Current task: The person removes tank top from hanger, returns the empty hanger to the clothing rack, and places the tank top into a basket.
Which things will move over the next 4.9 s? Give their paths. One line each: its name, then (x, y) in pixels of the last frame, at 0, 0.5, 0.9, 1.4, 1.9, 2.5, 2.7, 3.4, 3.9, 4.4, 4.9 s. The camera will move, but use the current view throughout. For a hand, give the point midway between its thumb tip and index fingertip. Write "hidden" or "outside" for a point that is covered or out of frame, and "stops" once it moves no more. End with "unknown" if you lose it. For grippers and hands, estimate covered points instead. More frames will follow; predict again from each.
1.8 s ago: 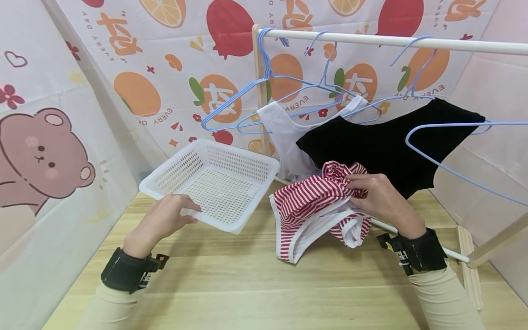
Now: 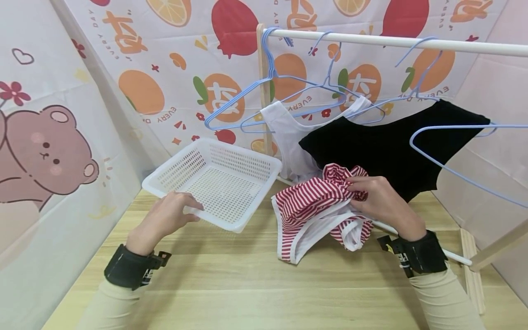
red and white striped tank top: (319, 210) (319, 209) (321, 206) (317, 205) (313, 198) (309, 193) (307, 192) (301, 187) (298, 183) (294, 180) (291, 176)
right hand: (335, 196) (334, 196) (337, 194) (334, 193) (327, 187) (321, 185) (318, 182) (314, 177) (311, 173) (308, 169) (306, 165)

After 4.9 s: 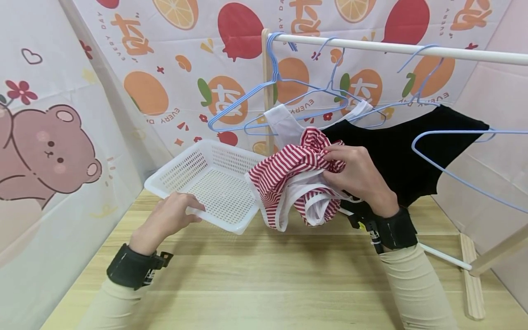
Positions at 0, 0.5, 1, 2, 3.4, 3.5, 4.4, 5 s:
red and white striped tank top: (295, 178) (293, 174) (290, 171) (282, 168) (266, 164) (265, 164) (252, 164) (247, 162)
right hand: (309, 167) (305, 162) (300, 159) (288, 153) (270, 148) (269, 148) (250, 148) (244, 146)

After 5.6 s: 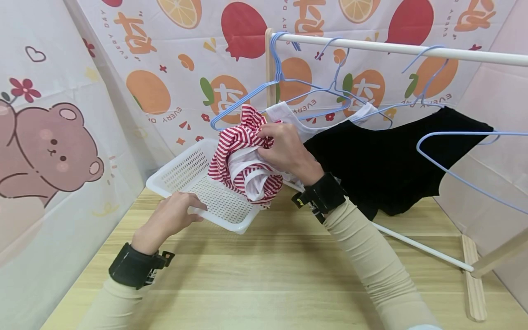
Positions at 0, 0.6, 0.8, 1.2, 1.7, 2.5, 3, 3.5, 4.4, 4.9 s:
red and white striped tank top: (245, 159) (240, 159) (238, 158) (234, 158) (229, 157) (222, 160) (221, 164) (221, 171) (213, 168) (210, 171)
right hand: (244, 142) (237, 142) (235, 141) (228, 141) (224, 140) (223, 140) (219, 144) (213, 149) (207, 151) (204, 153)

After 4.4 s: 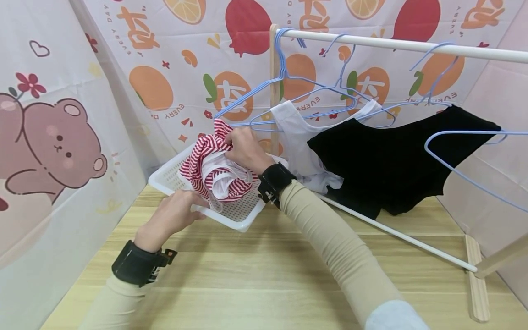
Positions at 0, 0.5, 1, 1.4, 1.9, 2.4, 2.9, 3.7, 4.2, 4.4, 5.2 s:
red and white striped tank top: (216, 166) (213, 168) (210, 170) (211, 170) (208, 172) (209, 173) (207, 174) (208, 176) stops
right hand: (210, 148) (208, 150) (206, 151) (205, 152) (203, 156) (204, 160) (202, 161) (200, 163) (197, 163) (198, 164) (193, 165)

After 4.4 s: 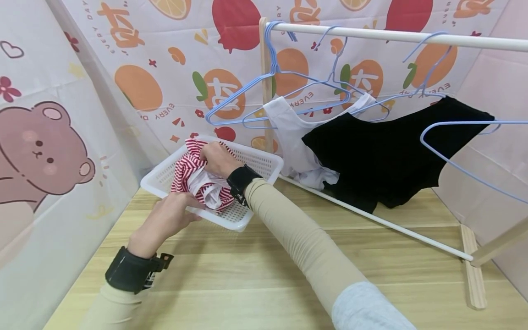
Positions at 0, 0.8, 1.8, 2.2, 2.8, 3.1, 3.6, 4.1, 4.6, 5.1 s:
red and white striped tank top: (200, 177) (201, 180) (203, 186) (204, 187) stops
black tank top: (390, 149) (390, 149) (390, 149) (390, 149) (390, 149) (390, 149) (390, 149) (390, 149) (394, 140) (403, 138)
blue wire hanger: (423, 92) (423, 92) (423, 92) (423, 92) (423, 92) (423, 92) (423, 92) (423, 92) (435, 76) (450, 72)
right hand: (190, 165) (185, 166) (185, 166) (175, 165) (224, 168) (262, 165) (331, 136) (374, 112) (401, 93) (429, 79)

